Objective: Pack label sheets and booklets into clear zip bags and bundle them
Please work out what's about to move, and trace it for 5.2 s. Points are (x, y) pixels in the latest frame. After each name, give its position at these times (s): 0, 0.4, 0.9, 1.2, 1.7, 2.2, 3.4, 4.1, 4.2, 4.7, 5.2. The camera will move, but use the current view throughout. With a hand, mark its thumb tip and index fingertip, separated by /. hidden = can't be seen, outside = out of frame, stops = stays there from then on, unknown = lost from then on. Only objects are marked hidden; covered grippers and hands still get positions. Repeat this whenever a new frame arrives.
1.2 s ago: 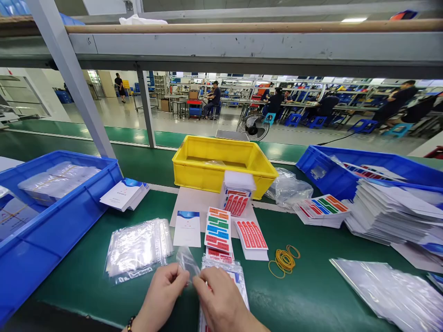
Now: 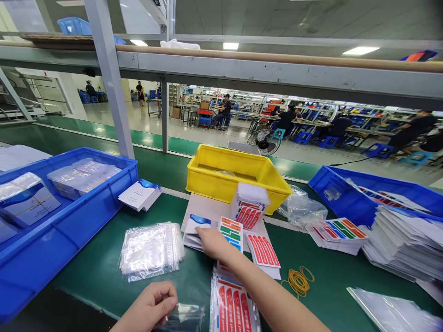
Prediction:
clear zip bag: (184, 315) (288, 298) (288, 298) (288, 298) (288, 298) (288, 298) (288, 298) (288, 298) (288, 298) (259, 293) (261, 293)
white and blue booklet: (197, 230) (207, 234) (210, 300) (254, 302) (243, 282) (258, 286) (254, 287) hidden hidden hidden hidden
multicolor label sheet: (231, 234) (231, 234) (231, 234) (234, 239) (260, 224) (245, 274) (244, 274) (243, 291) (246, 292) hidden hidden
red label sheet: (263, 251) (263, 251) (263, 251) (263, 251) (263, 251) (264, 247) (266, 249) (234, 268) (235, 268) (247, 245) (248, 252)
left hand: (181, 296)/(171, 311) (169, 261)/(192, 280) (201, 293)/(213, 301) (250, 292)/(259, 300) (238, 258)/(247, 271) (242, 261)/(244, 263) (236, 252)/(240, 259) (237, 255)/(238, 256) (238, 256)/(238, 257) (237, 280)/(239, 291) (239, 269)/(235, 275)
right hand: (205, 241)/(195, 231) (225, 236)/(211, 225) (240, 226)/(239, 222) (242, 223)/(242, 226) (270, 215)/(263, 221) (271, 238)/(268, 244) (270, 249)/(278, 245) (245, 253)/(249, 257) (250, 253)/(248, 249) (268, 240)/(264, 237) (263, 245)/(260, 235)

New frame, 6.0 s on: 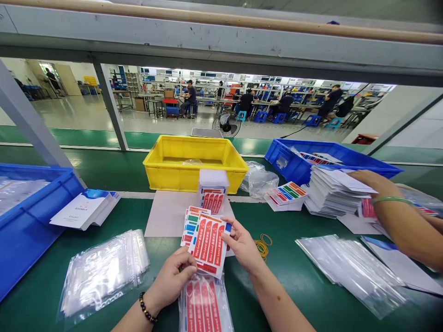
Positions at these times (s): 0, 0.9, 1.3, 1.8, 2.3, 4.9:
red label sheet: (208, 243) (205, 254) (210, 257) (202, 306) (209, 301) hidden
stack of packed label bags: (204, 312) (204, 312) (204, 312) (204, 312) (204, 312) outside
left hand: (198, 266)/(197, 275) (198, 261)/(197, 269) (200, 263)/(202, 270) (196, 255)/(195, 259) (198, 258)/(193, 265) outside/(183, 306)
right hand: (219, 233)/(220, 222) (214, 239)/(215, 230) (219, 235)/(218, 233) (207, 274)/(201, 275) (208, 263)/(204, 258) outside/(215, 311)

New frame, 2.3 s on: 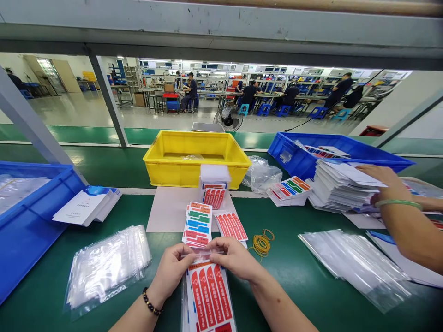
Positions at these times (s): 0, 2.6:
stack of packed label bags: (206, 318) outside
left hand: (199, 253)/(194, 260) outside/(184, 300)
right hand: (209, 258)/(205, 254) outside/(216, 305)

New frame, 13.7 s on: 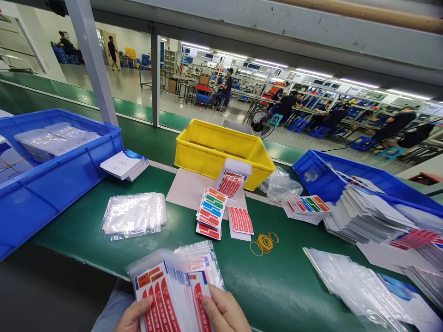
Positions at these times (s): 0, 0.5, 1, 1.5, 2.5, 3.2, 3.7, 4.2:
stack of packed label bags: (170, 297) (170, 298) (166, 299) (162, 299) (164, 301) (159, 301) (163, 301) (168, 299)
right hand: (203, 298)/(191, 301) (204, 302)/(193, 292) (211, 289)/(205, 265) (220, 276)/(216, 255) (216, 282)/(205, 263) (220, 272)/(215, 253) (216, 276)/(205, 262) (209, 285)/(198, 276)

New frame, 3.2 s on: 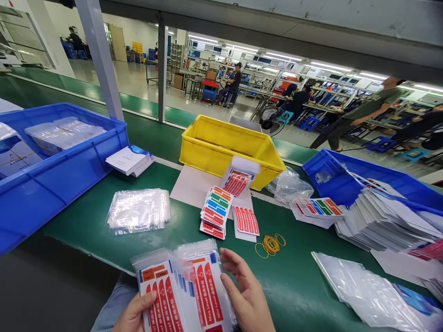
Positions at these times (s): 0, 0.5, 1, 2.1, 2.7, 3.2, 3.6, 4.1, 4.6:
stack of packed label bags: (162, 297) (165, 298) (170, 296) (170, 293) (169, 292) (169, 292) (164, 292) (163, 292) (166, 292)
left hand: (159, 290)/(170, 281) (160, 288)/(170, 277) (162, 285)/(171, 278) (163, 282)/(170, 278) (161, 280)/(168, 267) (163, 280)/(166, 275) (160, 280)/(165, 273) (160, 280)/(164, 269) (162, 279)/(165, 269)
right hand: (224, 273)/(219, 253) (220, 277)/(209, 262) (213, 285)/(201, 276) (201, 297)/(189, 299) (204, 295)/(194, 292) (207, 293)/(197, 282) (219, 270)/(212, 255) (216, 274)/(205, 265) (206, 284)/(194, 280)

